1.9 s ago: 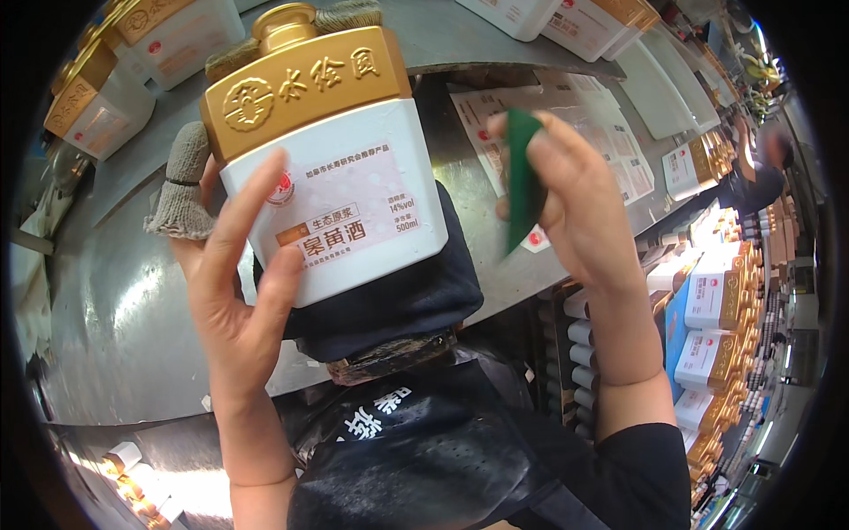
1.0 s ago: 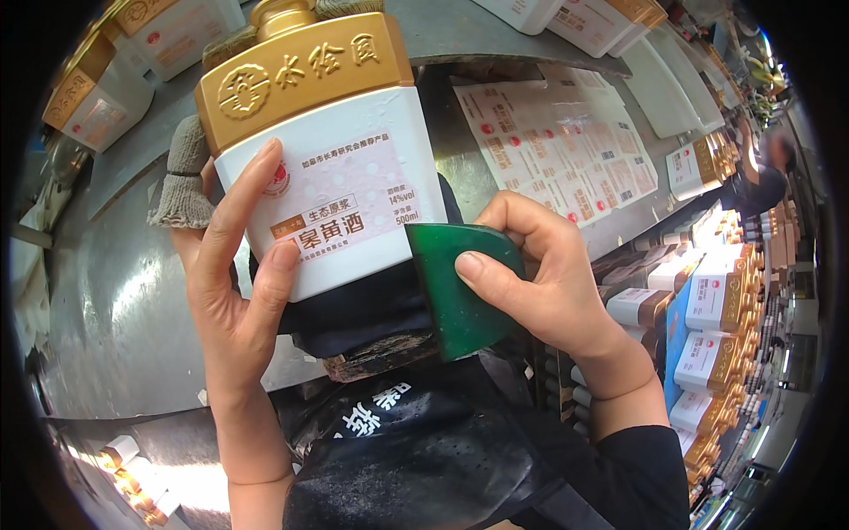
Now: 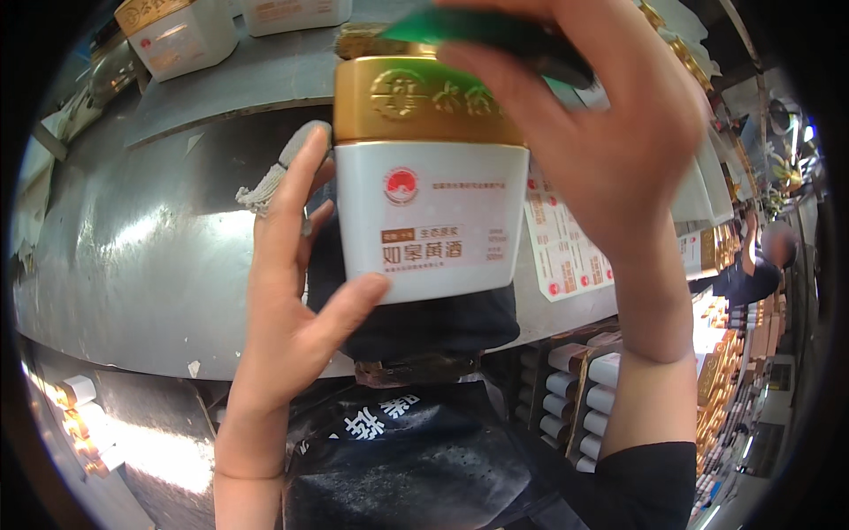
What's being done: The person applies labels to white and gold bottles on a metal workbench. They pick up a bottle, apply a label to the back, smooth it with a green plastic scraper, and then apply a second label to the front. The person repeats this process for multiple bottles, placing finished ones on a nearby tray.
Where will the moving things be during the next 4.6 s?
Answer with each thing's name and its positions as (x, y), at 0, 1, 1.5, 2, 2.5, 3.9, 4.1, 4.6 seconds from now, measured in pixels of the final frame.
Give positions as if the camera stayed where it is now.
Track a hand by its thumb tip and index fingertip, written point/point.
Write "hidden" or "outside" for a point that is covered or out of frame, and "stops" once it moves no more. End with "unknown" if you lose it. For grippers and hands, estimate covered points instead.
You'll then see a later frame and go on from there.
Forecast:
green plastic scraper: (484, 40) (444, 189) (589, 218) (574, 195) (668, 288) (540, 165) (558, 157) (563, 119)
small narrow neck label: hidden hidden hidden hidden (570, 210) (428, 68) (434, 68) (428, 73)
left hand: (374, 266)/(302, 140) (259, 233)/(263, 154) (235, 209)/(228, 140) (228, 189)/(218, 135) (510, 164)/(491, 120) (394, 74)/(362, 66) (386, 76)/(361, 60) (411, 95)/(388, 56)
right hand: (454, 128)/(441, 72) (493, 278)/(487, 252) (581, 172)/(572, 170) (555, 157)/(558, 144) (611, 195)/(581, 206) (467, 78)/(484, 85) (481, 72)/(491, 65) (467, 72)/(459, 59)

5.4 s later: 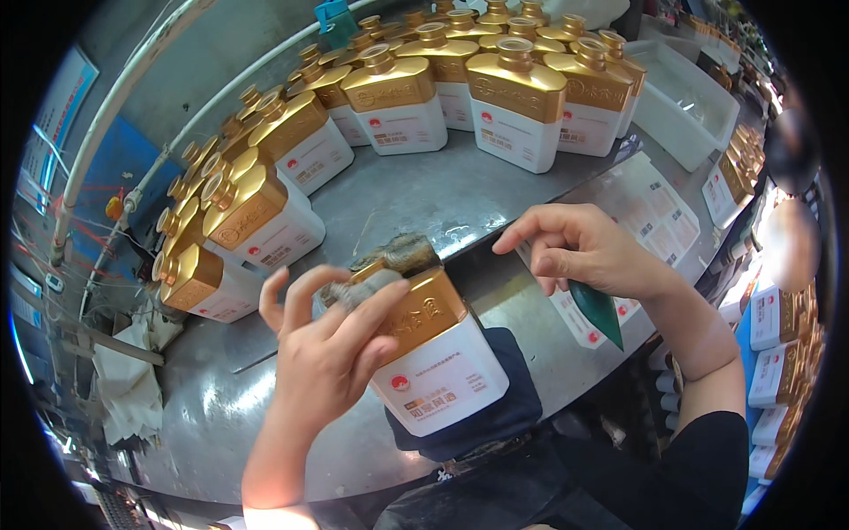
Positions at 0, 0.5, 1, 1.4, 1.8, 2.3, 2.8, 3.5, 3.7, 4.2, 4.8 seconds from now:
white and gold bottle: (427, 351) (427, 351) (427, 351) (426, 351) (459, 351) (482, 280) (490, 284) hidden hidden hidden hidden
green plastic scraper: (597, 311) (615, 298) (586, 286) (600, 289) (653, 307) (564, 267) (595, 286) (422, 86) (440, 102) (496, 164) (580, 285)
left hand: (402, 332)/(398, 284) (334, 330)/(345, 306) (338, 339)/(356, 309) (379, 261)/(358, 255) (350, 202)/(336, 243) (406, 288)/(400, 248) (392, 360)/(389, 326) (299, 482)/(295, 472) (295, 520)/(288, 513) outside outside
right hand: (528, 265)/(503, 250) (552, 255)/(531, 253) (505, 241)/(487, 250) (523, 243)/(505, 251) (596, 243)/(572, 256) (480, 229)/(471, 208) (511, 236)/(515, 230) (351, 61)/(373, 69) (381, 14)/(381, 18) (562, 91)/(558, 86) (557, 220)/(535, 261)

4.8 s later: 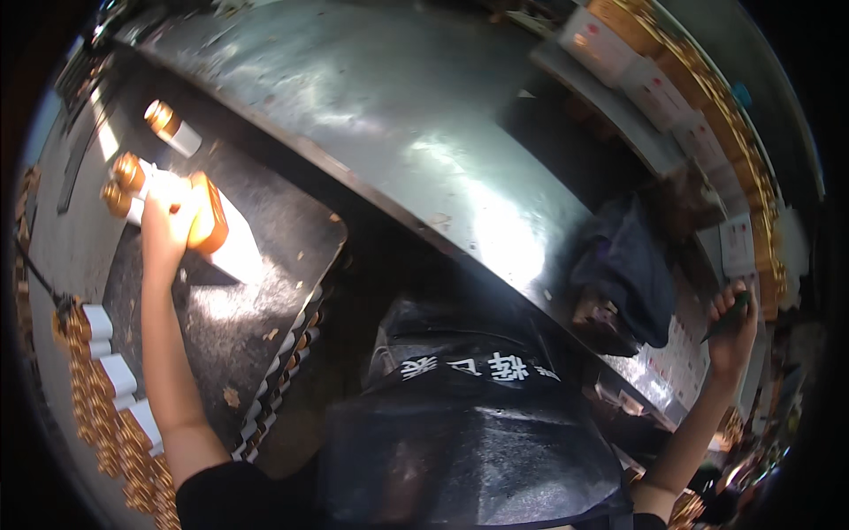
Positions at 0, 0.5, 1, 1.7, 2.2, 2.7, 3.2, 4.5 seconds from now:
green plastic scraper: (727, 315) (693, 368) (663, 341) (678, 406) (706, 400) (735, 332) (683, 335) (688, 318)
white and gold bottle: (219, 228) (748, 297) (692, 247) (670, 239) (709, 246) (715, 241) (698, 240) (678, 237)
back label with barcode: hidden hidden hidden (689, 372) (724, 373) (689, 299) (661, 265) (657, 260)
left hand: (194, 196)/(191, 197) (736, 152)/(717, 134) (643, 201)/(628, 176) (653, 166)/(642, 140) (629, 300)/(653, 308) (645, 296)/(667, 188) (674, 246)/(670, 170) (688, 232)/(678, 166)
right hand: (750, 285)/(736, 282) (694, 315)/(677, 258) (681, 282)/(672, 273) (687, 382)/(690, 391) (728, 377)/(727, 384) (715, 283)/(718, 274) (680, 285)/(702, 257) (690, 264)/(701, 243)

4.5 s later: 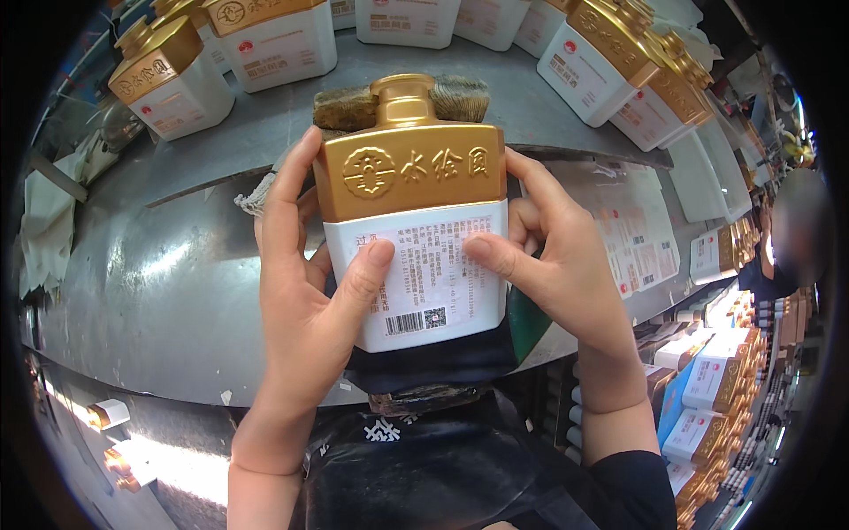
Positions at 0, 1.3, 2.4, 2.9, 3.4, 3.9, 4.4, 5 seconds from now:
green plastic scraper: (527, 322) (532, 330) (464, 279) (459, 110) (491, 375) (418, 86) (607, 150) (577, 221)
back label with barcode: (418, 276) (414, 269) (424, 263) (432, 263) (432, 263) (432, 263) hidden hidden
left hand: (389, 244)/(311, 143) (394, 280)/(314, 154) (407, 320)/(310, 183) (257, 286)/(263, 221) (278, 274)/(293, 220) (345, 356)/(296, 236) (401, 352)/(362, 288) (312, 314)/(267, 259)
right hand: (468, 247)/(496, 156) (473, 257)/(492, 166) (470, 266)/(453, 211) (469, 154)/(438, 144) (518, 394)/(497, 390) (468, 50)/(437, 50) (449, 44)/(414, 51) (558, 187)/(561, 173)

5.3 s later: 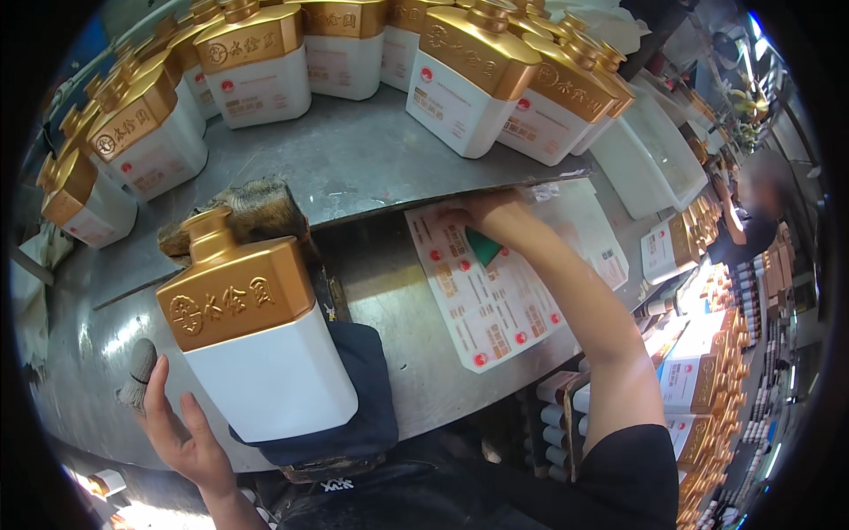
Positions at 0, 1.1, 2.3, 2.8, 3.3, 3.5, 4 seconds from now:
green plastic scraper: (483, 245) (368, 460) (396, 435) (442, 359) (374, 440) (374, 438) (376, 432)
white and gold bottle: (259, 338) (254, 339) (263, 329) stops
front label with red logo: hidden (269, 384) (266, 372) (275, 368) stops
left hand: (182, 396)/(159, 362) (233, 417)/(169, 314) (232, 393)/(217, 340) (243, 389)/(227, 333) (248, 386)/(238, 336) stops
right hand: (444, 220)/(448, 200) (302, 387)/(308, 371) (316, 381)/(350, 289) (446, 270)/(389, 280) (379, 423)/(396, 415) (378, 418)/(394, 410) (379, 412)/(398, 410)

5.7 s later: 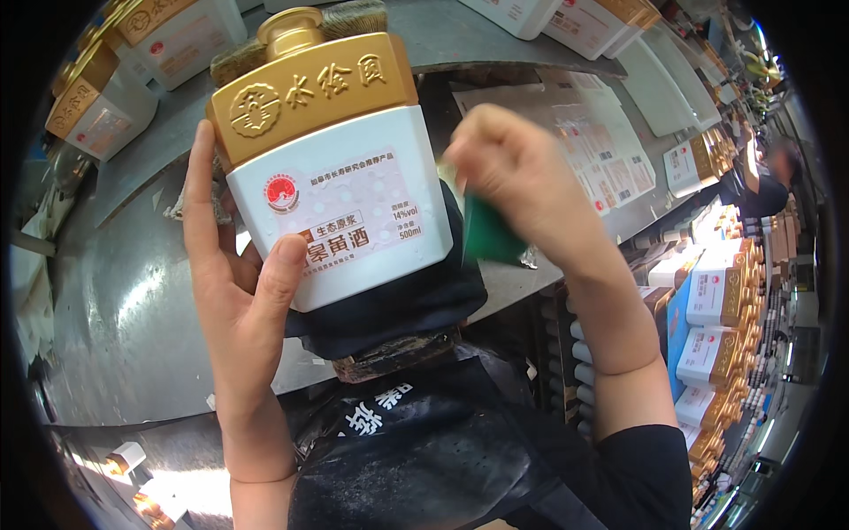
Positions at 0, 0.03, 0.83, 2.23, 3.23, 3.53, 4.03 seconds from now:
green plastic scraper: (491, 228) (497, 201) (464, 296) (465, 291) (310, 102) (412, 62) hidden
front label with red logo: (344, 212) (341, 213) (335, 213) (336, 213) (318, 217) stops
left hand: (309, 232)/(211, 136) (309, 233)/(211, 137) (311, 241)/(212, 141) (314, 243)/(211, 144) (201, 273)/(198, 204) (213, 270)/(214, 209) (175, 278)/(182, 224)
right hand: (449, 147)/(457, 165) (473, 125)/(460, 152) (464, 262)/(481, 244) (463, 258)/(481, 244) (325, 159)/(293, 137) (419, 118)/(384, 88) (367, 439)/(336, 426)

